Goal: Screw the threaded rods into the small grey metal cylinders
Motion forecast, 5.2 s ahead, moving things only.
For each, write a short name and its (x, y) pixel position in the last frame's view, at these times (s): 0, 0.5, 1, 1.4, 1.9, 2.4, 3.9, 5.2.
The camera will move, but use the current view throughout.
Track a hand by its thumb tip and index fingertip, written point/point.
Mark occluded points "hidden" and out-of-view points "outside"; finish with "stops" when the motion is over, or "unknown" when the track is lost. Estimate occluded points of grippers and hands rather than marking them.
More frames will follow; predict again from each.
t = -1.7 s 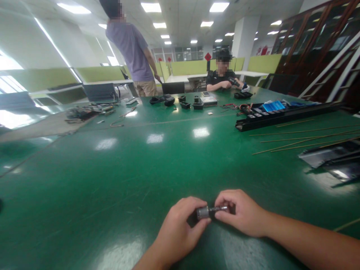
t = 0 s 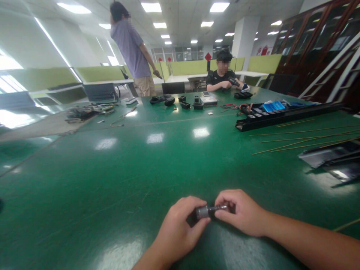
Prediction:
grey metal cylinder with threaded rod: (205, 211) (205, 211) (205, 211) (204, 210) (202, 209) (200, 207) (200, 206) (191, 198)
left hand: (205, 220)/(206, 207) (204, 220)/(206, 208) (205, 220)/(207, 208) (203, 217)/(205, 206) (203, 216)/(204, 205) (201, 215)/(202, 203) (200, 214)/(202, 202) (195, 202)/(193, 196)
right hand: (216, 214)/(218, 215) (217, 214)/(218, 214) (216, 215)/(218, 214) (216, 214)/(218, 214) (217, 212)/(219, 212) (216, 210)/(219, 211) (216, 210)/(220, 212) (224, 186)/(225, 200)

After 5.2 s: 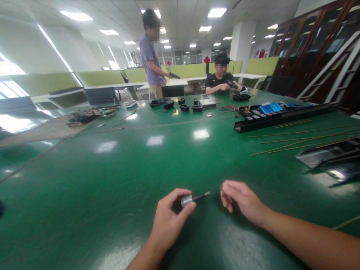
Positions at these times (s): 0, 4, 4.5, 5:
grey metal cylinder with threaded rod: (190, 200) hidden (203, 198) (208, 202)
right hand: (222, 187)/(223, 201) (213, 244)/(215, 242) (220, 206)/(212, 192) (221, 210)/(212, 199)

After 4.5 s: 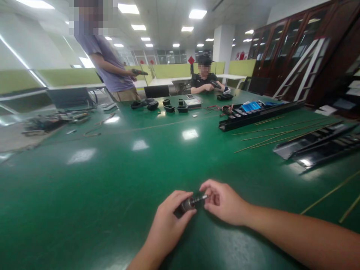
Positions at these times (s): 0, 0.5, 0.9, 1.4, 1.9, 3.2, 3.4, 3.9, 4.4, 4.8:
grey metal cylinder with threaded rod: (190, 203) (195, 207) stops
left hand: (191, 210)/(195, 197) (195, 214)/(198, 203) stops
right hand: (208, 208)/(200, 195) (210, 212)/(200, 203) (208, 214)/(203, 209) stops

